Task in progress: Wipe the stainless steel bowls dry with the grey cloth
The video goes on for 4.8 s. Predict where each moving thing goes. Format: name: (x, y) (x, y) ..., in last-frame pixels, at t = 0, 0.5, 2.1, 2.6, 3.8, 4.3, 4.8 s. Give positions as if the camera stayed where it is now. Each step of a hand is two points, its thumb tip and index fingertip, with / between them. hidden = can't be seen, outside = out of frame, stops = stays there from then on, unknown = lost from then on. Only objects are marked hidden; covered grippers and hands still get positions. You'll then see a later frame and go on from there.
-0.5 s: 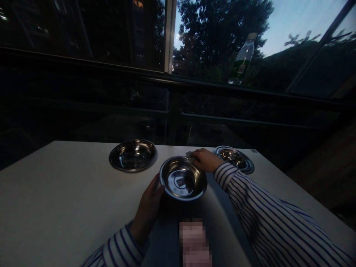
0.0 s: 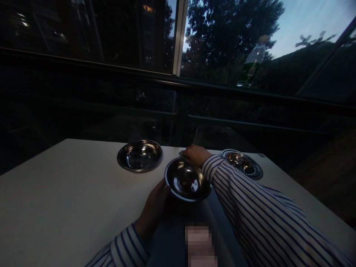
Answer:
grey cloth: (185, 155) (167, 166) (225, 189) (223, 183) (227, 175) (228, 170) (227, 171)
right hand: (186, 159)/(184, 159) (171, 170)/(168, 170) (228, 183)/(220, 176) (229, 179)/(220, 175) (236, 166)/(227, 160) (233, 167)/(222, 157) (234, 166)/(222, 155)

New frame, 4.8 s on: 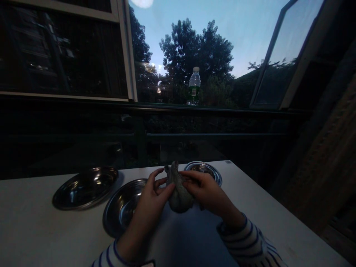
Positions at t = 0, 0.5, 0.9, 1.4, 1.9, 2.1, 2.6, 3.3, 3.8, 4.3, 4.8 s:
grey cloth: (179, 189) (173, 190) (170, 185) (180, 194) (185, 172) (188, 197) (180, 188) (176, 197) (179, 198) (174, 202) (174, 198)
left hand: (175, 182)/(165, 170) (166, 177)/(163, 174) (164, 175)/(162, 170) (175, 185)/(174, 177) (155, 163)/(153, 160) (153, 151)/(149, 152) (140, 154)/(141, 153) (147, 171)/(140, 154) (140, 179)/(147, 177) (138, 185)/(141, 187) (146, 180)/(146, 183)
right hand: (182, 183)/(173, 172) (179, 207)/(166, 180) (176, 192)/(172, 188) (187, 179)/(181, 179) (223, 158)/(217, 156) (227, 154)/(221, 154) (223, 161)/(216, 158) (208, 170)/(206, 156) (213, 174)/(207, 163) (212, 180)/(204, 179) (200, 173)/(199, 177)

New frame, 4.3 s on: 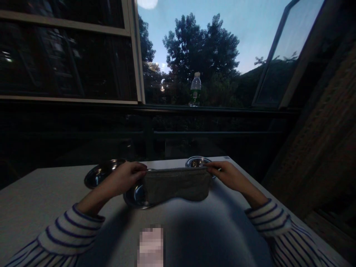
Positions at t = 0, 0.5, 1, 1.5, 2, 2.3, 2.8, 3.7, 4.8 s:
deep stainless steel bowl: (142, 192) (142, 192) (142, 192) (142, 192) (142, 192) (142, 192) (142, 192) (146, 187) (157, 167)
grey cloth: (177, 185) (177, 184) (171, 183) (178, 191) (175, 189) (174, 193) (183, 187) (188, 194) (161, 167)
left hand: (149, 172)/(151, 174) (154, 169)/(154, 171) (168, 176)/(171, 171) (166, 192)/(167, 175) (166, 189)/(168, 177) (162, 184)/(165, 182) (173, 191)/(172, 182) (158, 204)/(162, 202) (153, 162)/(157, 159)
right hand: (208, 170)/(202, 169) (199, 164)/(198, 168) (183, 193)/(172, 183) (188, 182)/(185, 178) (189, 186)/(186, 182) (195, 186)/(188, 179) unknown

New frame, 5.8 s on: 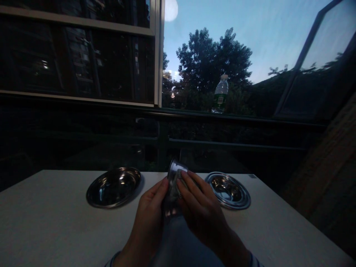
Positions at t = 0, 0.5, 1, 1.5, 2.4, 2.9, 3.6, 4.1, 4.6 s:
deep stainless steel bowl: (176, 187) (180, 185) (179, 187) (178, 186) (169, 181) (169, 180) stops
grey cloth: (177, 187) (180, 194) (178, 198) (177, 200) (177, 192) (177, 193) (175, 195) (172, 199) (171, 198)
left hand: (170, 180)/(176, 179) (173, 182)/(179, 181) (169, 180)/(175, 185) (168, 179)/(175, 183) (169, 177)/(172, 182) (169, 175)/(173, 181) (165, 174)/(172, 182) (165, 174)/(169, 184) (162, 173)/(168, 177)
right hand: (181, 200)/(175, 184) (180, 207)/(169, 191) (177, 213)/(166, 197) (177, 214)/(165, 200) (179, 205)/(177, 189) (184, 202)/(178, 187) (181, 209)/(172, 195) (178, 212)/(167, 200) (177, 211)/(167, 198)

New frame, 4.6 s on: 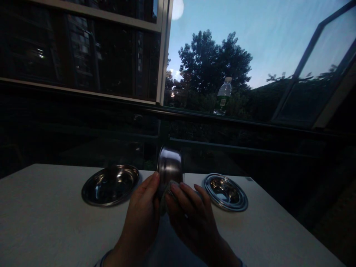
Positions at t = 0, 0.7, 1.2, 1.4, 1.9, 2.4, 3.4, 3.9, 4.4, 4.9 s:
deep stainless steel bowl: (170, 177) (176, 180) (176, 179) (175, 178) (184, 180) (185, 182) (183, 188) (178, 186) (176, 184) (182, 184)
grey cloth: (170, 198) (181, 192) (183, 192) (175, 197) (184, 193) (183, 192) (179, 202) (175, 202) (176, 199) (180, 199)
left hand: (163, 172)/(169, 177) (171, 178)/(175, 182) (166, 174)/(174, 180) (168, 174)/(174, 182) (177, 183)/(185, 185) (178, 185)/(186, 187) (171, 184)/(180, 190) (166, 181)/(173, 195) (168, 178)/(177, 188) (172, 182)/(177, 196)
right hand: (175, 211)/(167, 198) (186, 203)/(179, 187) (185, 207)/(178, 191) (181, 211)/(170, 197) (187, 205)/(180, 191) (187, 205)/(178, 191) (179, 215)/(170, 200) (175, 222)/(165, 207) (182, 210)/(171, 198) (183, 209)/(172, 196)

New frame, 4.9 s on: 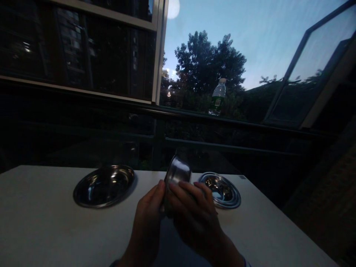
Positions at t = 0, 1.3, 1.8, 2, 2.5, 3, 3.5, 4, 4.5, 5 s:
deep stainless steel bowl: (177, 184) (178, 185) (179, 186) (173, 185) (178, 185) (183, 190) (184, 195) (183, 195) (175, 188) (171, 189)
grey cloth: (175, 198) (182, 189) (184, 190) (172, 201) (176, 200) (181, 195) (184, 192) (182, 195) (172, 202) (170, 200)
left hand: (167, 182)/(173, 196) (166, 182)/(176, 194) (170, 183)/(180, 192) (164, 180)/(171, 195) (169, 184)/(176, 197) (173, 186)/(181, 198) (175, 189)/(185, 199) (176, 189)/(183, 200) (163, 180)/(171, 194) (164, 178)/(173, 189)
right hand: (178, 208)/(167, 196) (187, 198)/(180, 184) (190, 198)/(183, 186) (178, 213)/(167, 201) (181, 209)/(171, 198) (188, 201)/(180, 190) (190, 196)/(183, 185) (188, 199)/(180, 186) (171, 218)/(163, 202) (176, 212)/(167, 198)

